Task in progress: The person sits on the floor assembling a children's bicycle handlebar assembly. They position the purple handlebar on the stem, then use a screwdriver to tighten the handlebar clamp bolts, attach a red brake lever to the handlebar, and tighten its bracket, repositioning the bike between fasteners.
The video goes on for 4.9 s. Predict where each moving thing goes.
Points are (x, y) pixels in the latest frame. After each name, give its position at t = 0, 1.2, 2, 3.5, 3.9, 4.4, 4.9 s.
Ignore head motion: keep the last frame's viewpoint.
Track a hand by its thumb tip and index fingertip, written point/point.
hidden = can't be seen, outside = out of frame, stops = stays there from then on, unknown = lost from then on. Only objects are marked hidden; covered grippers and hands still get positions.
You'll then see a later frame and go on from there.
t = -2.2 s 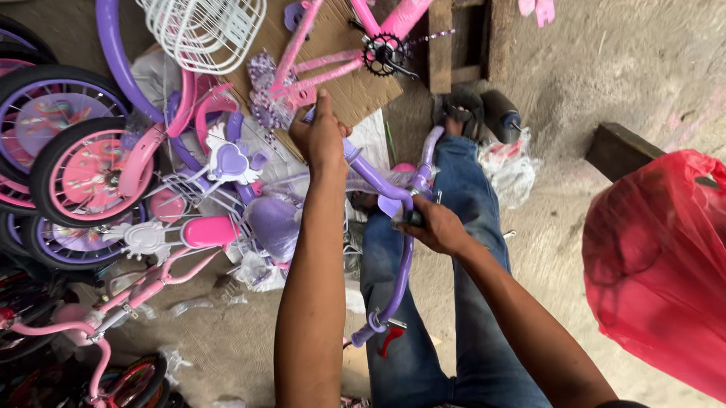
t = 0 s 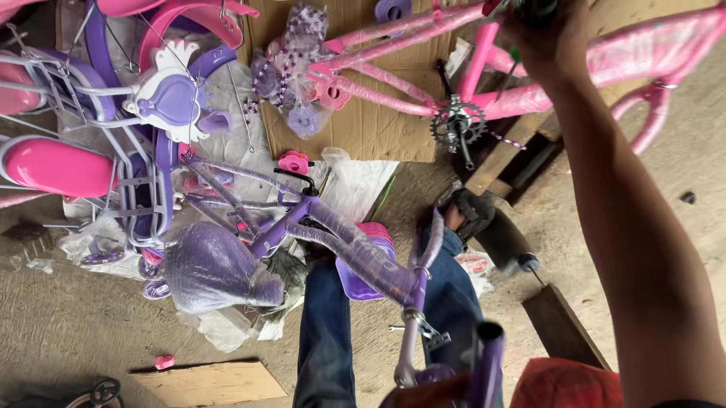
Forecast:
purple bicycle frame with handlebar: (413, 297) (399, 314) (391, 330) (403, 340) (391, 310) (376, 303) (378, 322)
green and black screwdriver: (520, 48) (501, 294) (518, 281) (565, 248) (543, 294) (533, 337) (530, 336)
red brake lever: (491, 7) (582, 180) (623, 196) (613, 183) (602, 238) (583, 274) (564, 277)
lavender handlebar grip: hidden (476, 327) (515, 284) (482, 257) (439, 255) (476, 179) (506, 175)
left hand: (482, 407)/(475, 372) (510, 328)/(495, 284) (530, 295)/(492, 191) (536, 259)/(496, 218) (469, 249)/(448, 235) (478, 150)/(466, 117) (523, 168)/(507, 110)
right hand: (499, 5)/outside (507, 259)/(491, 236) (526, 241)/(542, 246) (522, 252)/(529, 231) (505, 298)/(513, 234) (510, 331)/(524, 249) (501, 337)/(521, 304)

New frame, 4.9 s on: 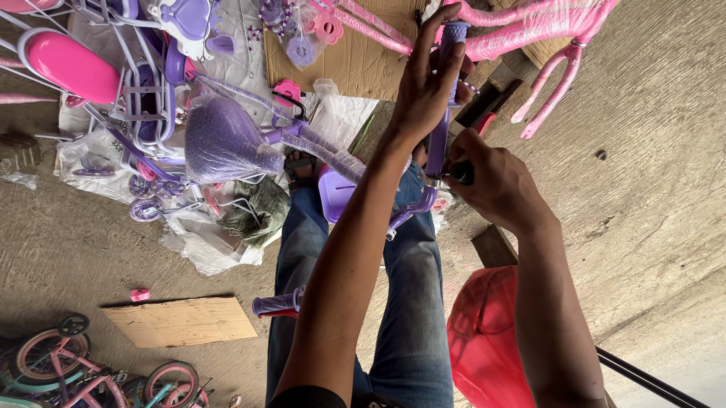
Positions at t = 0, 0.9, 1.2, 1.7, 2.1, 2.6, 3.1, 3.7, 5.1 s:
purple bicycle frame with handlebar: (358, 172) (372, 189) (376, 194) (378, 198) (393, 197) (377, 186) (375, 185) (384, 186) (379, 209)
green and black screwdriver: (462, 172) (450, 217) (453, 234) (439, 247) (431, 239) (419, 242) (445, 238) (438, 230) (461, 112)
red brake lever: (484, 126) (464, 169) (464, 182) (452, 180) (456, 177) (451, 196) (464, 196) (463, 180) (515, 154)
lavender handlebar grip: (453, 54) (435, 142) (435, 163) (438, 171) (458, 168) (444, 169) (447, 169) (446, 163) (510, 132)
left hand: (463, 47)/(455, 6) (451, 160)/(448, 152) (448, 182)/(442, 176) (447, 191)/(441, 186) (463, 182)/(443, 143) (449, 185)/(457, 143) (452, 171)/(454, 133) (456, 184)/(451, 126) (497, 193)/(486, 190)
right hand: (444, 177)/(457, 149) (436, 220)/(438, 199) (434, 226)/(441, 210) (430, 221)/(427, 211) (416, 234)/(418, 206) (404, 229)/(417, 203) (445, 219)/(445, 212) (443, 201)/(445, 201) (458, 82)/(452, 74)

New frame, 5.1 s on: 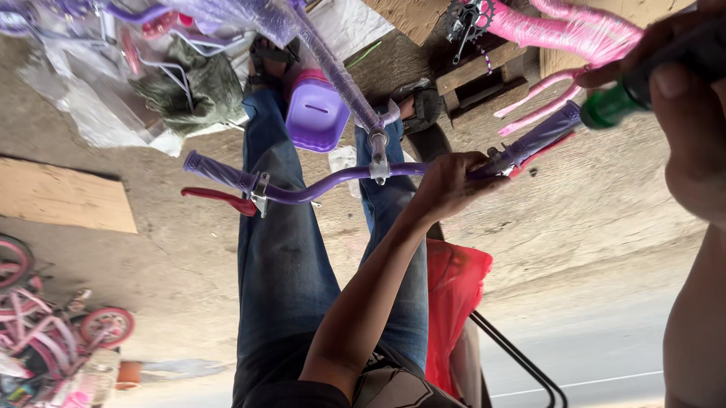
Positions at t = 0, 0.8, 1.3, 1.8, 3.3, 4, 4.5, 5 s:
green and black screwdriver: (613, 105) (530, 54) (491, 69) (487, 69) (462, 77) (446, 79) (435, 88) (416, 94)
red brake lever: (538, 155) (545, 155) (545, 158) (546, 159) (553, 155) stops
lavender handlebar grip: (544, 133) (561, 120) (562, 121) (561, 120) (564, 117) (558, 125) (557, 126) (550, 129)
left hand: (506, 184)/(490, 176) (516, 174)/(506, 157) (517, 174)/(508, 158) (520, 170)/(509, 158) (526, 169)/(509, 143) (527, 173)/(505, 152) (525, 171)/(504, 143) (526, 170)/(506, 144)
right hand: (648, 74)/(623, 60) (538, 28)/(544, 7) (482, 34)/outside (482, 33)/(492, 1) (457, 14)/outside (423, 35)/(425, 18) (417, 43)/(401, 8) (375, 66)/outside

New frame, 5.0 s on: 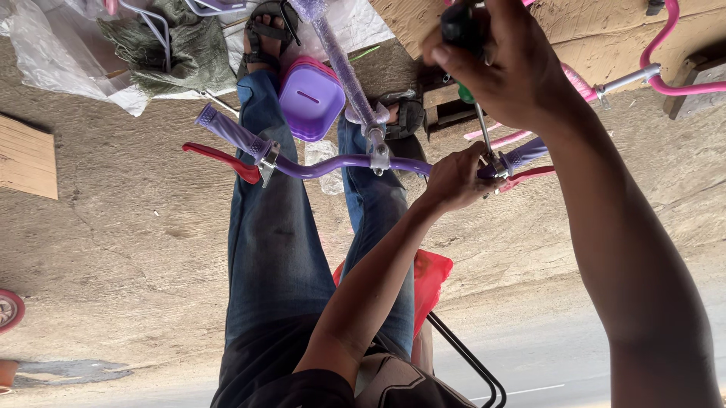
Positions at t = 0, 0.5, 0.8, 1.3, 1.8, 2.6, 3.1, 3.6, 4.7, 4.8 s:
green and black screwdriver: (471, 88) (465, 55) (458, 54) (483, 80) (493, 85) (493, 81) (498, 84) (511, 84) (495, 84) (489, 82)
right hand: (441, 55)/outside (432, 47)/outside (427, 57)/(445, 5) (479, 35)/outside (471, 47)/(492, 15) (470, 35)/outside (473, 43)/outside (482, 37)/outside (480, 57)/outside (460, 59)/outside

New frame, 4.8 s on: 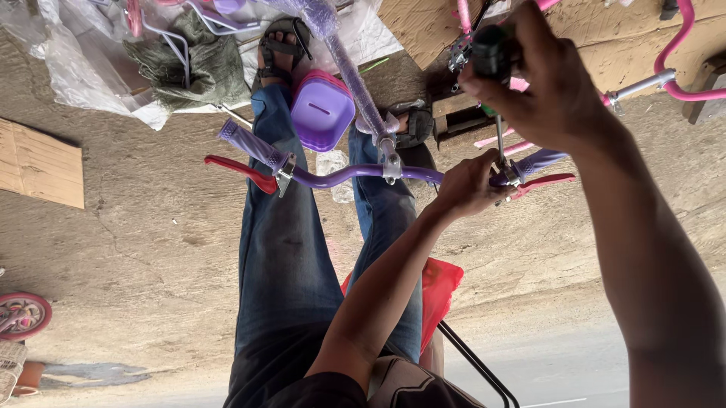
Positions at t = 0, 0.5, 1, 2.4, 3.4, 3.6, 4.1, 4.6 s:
purple bicycle frame with handlebar: (389, 154) (388, 156) (392, 156) (400, 165) stops
green and black screwdriver: (493, 96) (515, 81) (513, 106) (530, 109) (549, 100) (552, 103) (542, 98) (527, 104)
red brake lever: (542, 181) (540, 186) (545, 184) (556, 192) (559, 187) (562, 193) (558, 189) (557, 186)
lavender handlebar grip: (541, 162) (549, 159) (553, 159) (565, 169) stops
left hand: (515, 191)/(503, 168) (516, 197)/(501, 173) (520, 195)/(506, 171) (532, 205)/(516, 179) (536, 207)/(518, 182) (538, 211)/(526, 187) (529, 205)/(514, 177) (527, 202)/(513, 177)
right hand: (465, 75)/(498, 17) (498, 38)/(519, 0) (524, 113)/(525, 69) (529, 123)/(520, 81) (568, 108)/(564, 64) (568, 110)/(582, 72) (557, 93)/(559, 53) (516, 109)/(536, 68)

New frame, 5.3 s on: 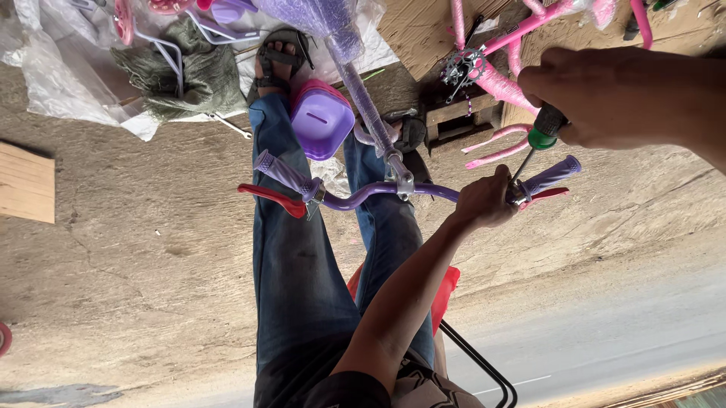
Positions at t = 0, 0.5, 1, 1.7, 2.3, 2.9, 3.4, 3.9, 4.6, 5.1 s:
green and black screwdriver: (542, 136) (541, 138) (538, 154) (541, 136) (529, 134) (541, 128) (537, 129) (546, 127) (530, 132) (690, 174)
lavender handlebar grip: (552, 176) (552, 175) (551, 176) (550, 172) (551, 170) (552, 173) (552, 175) (553, 175) (556, 180) (537, 170)
left hand: (516, 208)/(506, 183) (516, 208)/(507, 183) (515, 208)/(505, 185) (515, 205)/(505, 181) (521, 203)/(507, 180) (525, 207)/(511, 181) (529, 211)/(512, 183) (524, 209)/(511, 182) (537, 214)/(516, 188) (530, 195)/(518, 176)
right hand: (559, 136)/(555, 103) (533, 145)/(553, 101) (543, 150)/(582, 126) (552, 149)/(567, 72) (535, 142)/(535, 94) (555, 131)/(557, 94) (545, 132)/(563, 94) (543, 134)/(561, 64) (516, 118)/(559, 103) (643, 207)/(653, 192)

